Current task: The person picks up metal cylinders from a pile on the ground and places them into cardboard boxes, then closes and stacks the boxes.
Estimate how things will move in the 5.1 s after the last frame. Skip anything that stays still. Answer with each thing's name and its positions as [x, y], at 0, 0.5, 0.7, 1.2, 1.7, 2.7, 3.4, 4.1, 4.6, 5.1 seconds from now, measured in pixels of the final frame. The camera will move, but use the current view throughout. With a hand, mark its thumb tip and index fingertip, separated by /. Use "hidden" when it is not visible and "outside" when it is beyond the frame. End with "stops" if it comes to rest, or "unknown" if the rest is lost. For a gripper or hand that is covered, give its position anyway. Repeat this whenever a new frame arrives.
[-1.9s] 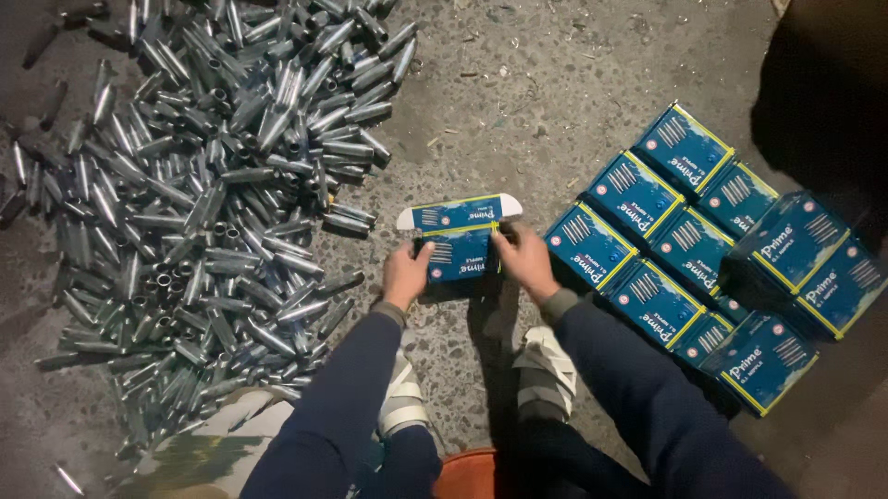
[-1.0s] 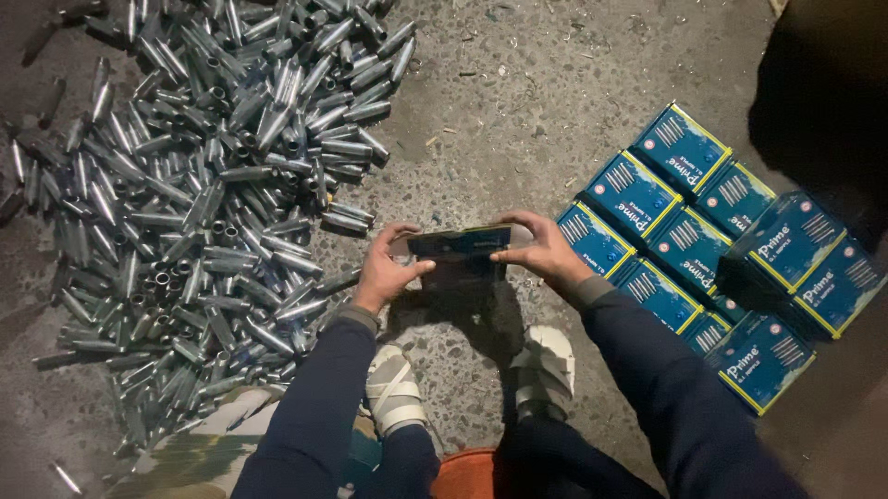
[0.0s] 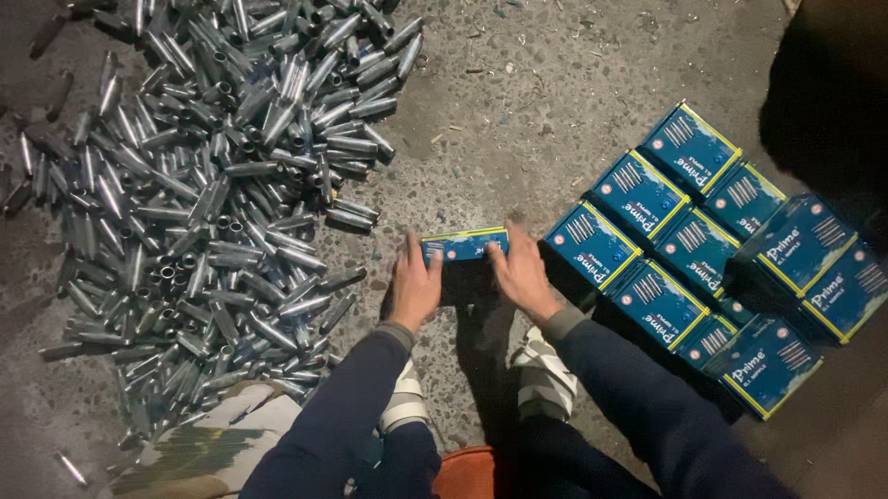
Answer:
blue Prime cardboard box: [465, 249] [461, 247] [458, 251] [461, 249] [463, 252] [462, 254] [460, 253] [467, 245] [559, 259] [752, 318]
left hand: [441, 254]/[412, 229] [429, 264]/[422, 231] [431, 264]/[426, 235] [430, 260]/[427, 238] [431, 263]/[429, 243] [432, 240]/[420, 230] [428, 238]/[414, 227] [443, 268]/[435, 231] [485, 256]/[471, 222] [465, 261]/[454, 236]
right hand: [488, 246]/[503, 221] [497, 258]/[496, 223] [501, 254]/[491, 226] [506, 250]/[495, 227] [506, 256]/[504, 229] [492, 226]/[505, 220] [491, 224]/[508, 224] [476, 251]/[490, 220] [530, 299]/[566, 229] [714, 297]/[815, 325]

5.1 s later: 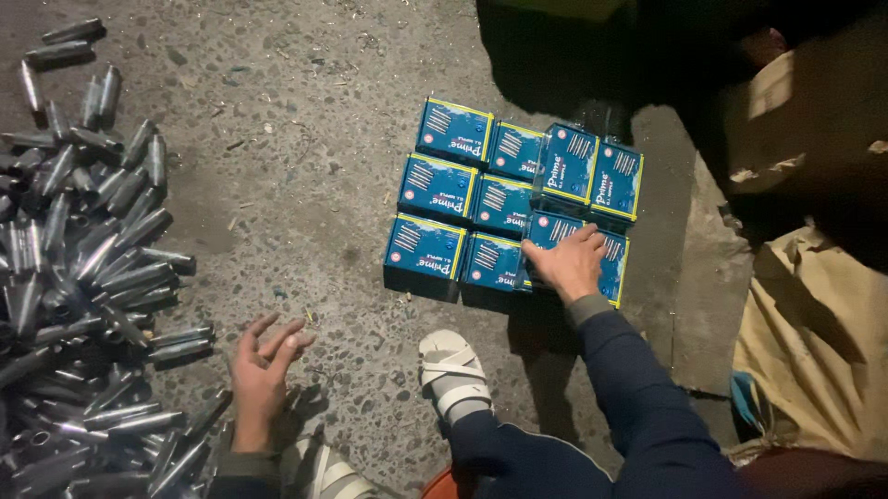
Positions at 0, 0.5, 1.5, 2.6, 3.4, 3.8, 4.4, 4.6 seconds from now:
blue Prime cardboard box: hidden hidden hidden outside [187, 235] [189, 327] [189, 342] [171, 356]
left hand: [293, 337]/[276, 316] [290, 343]/[279, 324] [275, 358]/[255, 348] outside [91, 369]/[77, 392] [230, 346]/[256, 322] [216, 373]/[236, 321] [184, 379]/[224, 319]
right hand: [522, 242]/[596, 224] [503, 249]/[552, 209] [467, 269]/[474, 223] [322, 361]/[305, 338] [288, 255]/[281, 224] [243, 349]/[233, 335] [268, 344]/[299, 336] [287, 378]/[253, 356]

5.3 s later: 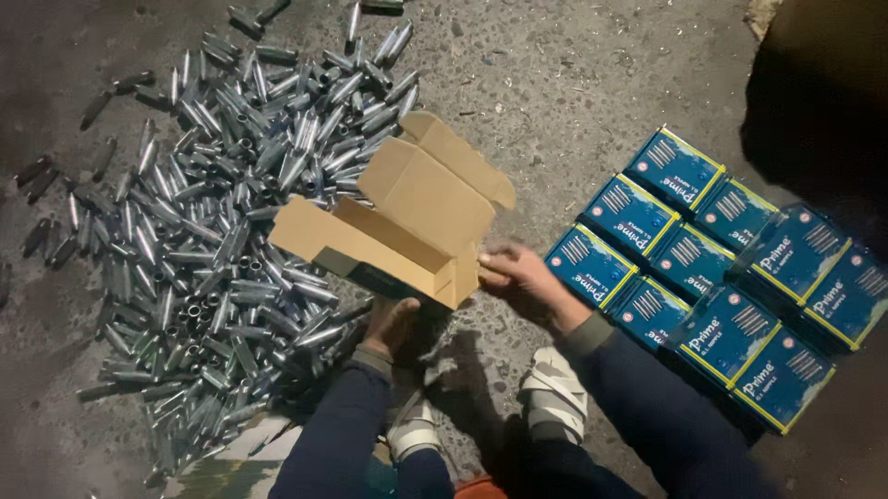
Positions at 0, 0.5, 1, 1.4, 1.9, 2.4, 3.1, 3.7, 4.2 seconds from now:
blue Prime cardboard box: [388, 249] [445, 285] [437, 286] [446, 285] [459, 286] [473, 286] [452, 291] [450, 282] [463, 285]
left hand: [412, 301]/[429, 278] [437, 332]/[433, 293] [422, 326]/[413, 265] [419, 303]/[401, 221] [426, 314]/[417, 227] [446, 328]/[431, 303] [446, 291]/[425, 283] [428, 296]/[417, 270] [430, 288]/[419, 303]
right hand: [473, 254]/[481, 248] [461, 301]/[468, 299] [441, 301]/[445, 304] [466, 306]/[481, 313] [468, 294]/[487, 306] [497, 279]/[506, 295] [491, 277]/[504, 269] [477, 268]/[492, 260] [497, 235]/[505, 245]

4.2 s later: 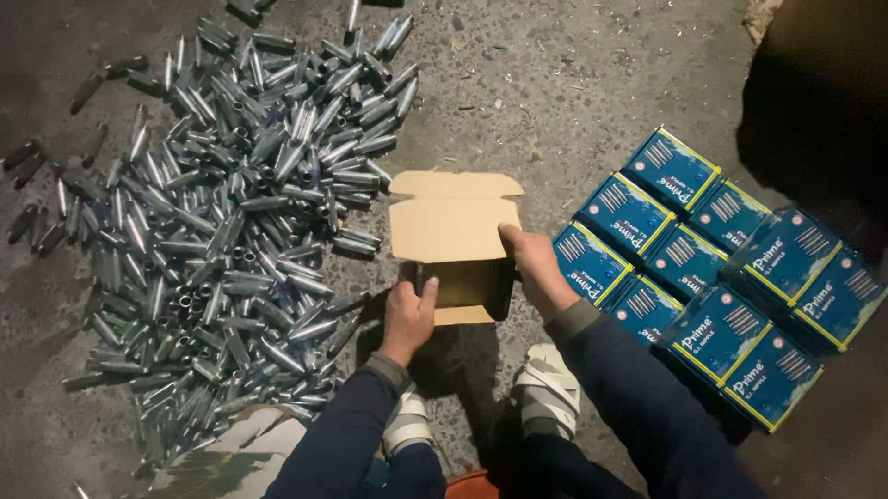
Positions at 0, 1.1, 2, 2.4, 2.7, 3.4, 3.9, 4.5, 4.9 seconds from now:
bunch of metal cylinders: hidden hidden [296, 276] [294, 279] [300, 288] [236, 269] [268, 305] [371, 230] [478, 266]
bunch of metal cylinders: hidden hidden [228, 343] [222, 350] [182, 341] [196, 335] [197, 307] [219, 281] [420, 272]
left hand: [428, 280]/[416, 295] [423, 274]/[410, 263] [265, 334]/[217, 337] [247, 340]/[232, 340] [202, 326]/[181, 331] [220, 318]/[191, 326] [211, 299]/[191, 299] [253, 290]/[219, 286] [425, 281]/[420, 285]
right hand: [496, 228]/[503, 239] [480, 263]/[468, 240] [301, 275]/[300, 259] [291, 287]/[295, 267] [299, 286]/[304, 266] [237, 274]/[245, 255] [262, 325]/[276, 297] [351, 250]/[373, 223] [464, 279]/[470, 268]

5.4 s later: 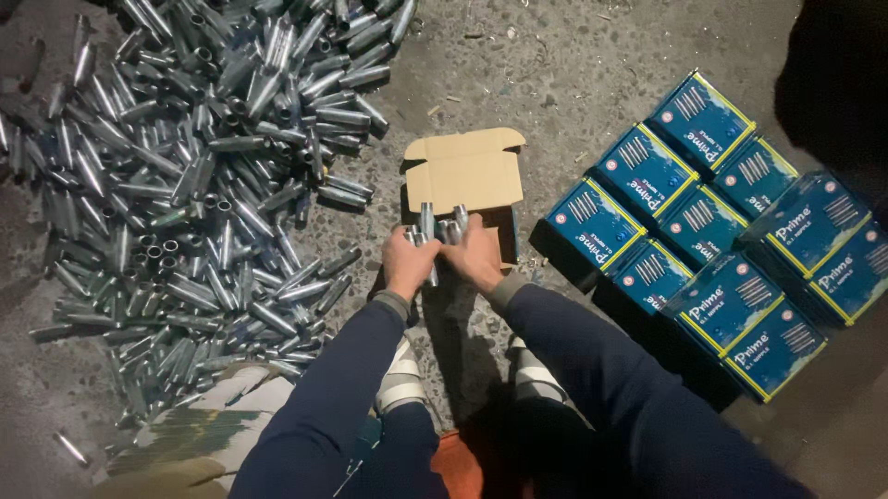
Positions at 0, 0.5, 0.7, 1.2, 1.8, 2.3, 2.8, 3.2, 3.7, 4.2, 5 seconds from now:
bunch of metal cylinders: [455, 229] [463, 235] [469, 237] [471, 239] [474, 241] [480, 239] [480, 239] [480, 239] hidden hidden hidden
bunch of metal cylinders: [423, 238] [418, 246] [422, 248] [424, 249] [424, 246] [447, 251] [436, 260] [440, 262] [426, 266] [439, 260] [465, 236]
left hand: [433, 248]/[419, 244] [431, 251]/[418, 249] [433, 253]/[420, 252] [437, 253]/[423, 253] [434, 252]/[419, 254] [466, 264]/[443, 239] [453, 261]/[437, 246] [454, 255]/[437, 244] [450, 262]/[437, 245] [453, 250]/[445, 233] [460, 234]/[455, 222]
right hand: [439, 249]/[465, 232] [466, 246]/[479, 231] [475, 244]/[486, 235] [483, 247]/[491, 243] [495, 239]/[503, 234] [460, 250]/[469, 235] [502, 241]/[530, 218] [500, 241]/[524, 225] [459, 230]/[468, 235] [448, 244]/[456, 239] [455, 253]/[467, 231]

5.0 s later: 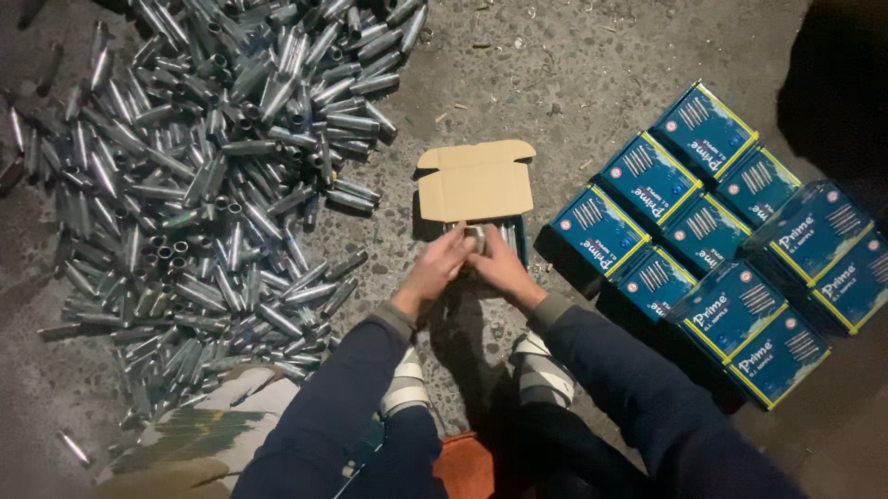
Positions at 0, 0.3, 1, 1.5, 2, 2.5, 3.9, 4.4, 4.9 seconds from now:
blue Prime cardboard box: [480, 241] [480, 241] [480, 241] [480, 241] [480, 241] [480, 241] [475, 262] [461, 219] [464, 236]
metal cylinder: [347, 263] [350, 253] [452, 245] hidden hidden hidden hidden hidden hidden
metal cylinder: [340, 297] [340, 297] [340, 297] [343, 296] [347, 296] [481, 242] hidden hidden hidden
left hand: [467, 240]/[462, 229] [367, 266]/[358, 240] [459, 253]/[448, 238] [417, 260]/[409, 241] [341, 294]/[339, 292] [485, 264]/[477, 239] [447, 254]/[425, 210] [455, 273]/[441, 287] [475, 269]/[422, 256]
right hand: [461, 259]/[473, 238] [501, 243]/[508, 234] [494, 253]/[502, 242] [497, 252]/[510, 236] [497, 254]/[510, 241] [486, 242]/[492, 233] [490, 267]/[457, 224] [463, 215]/[514, 188] [467, 243]/[506, 229]

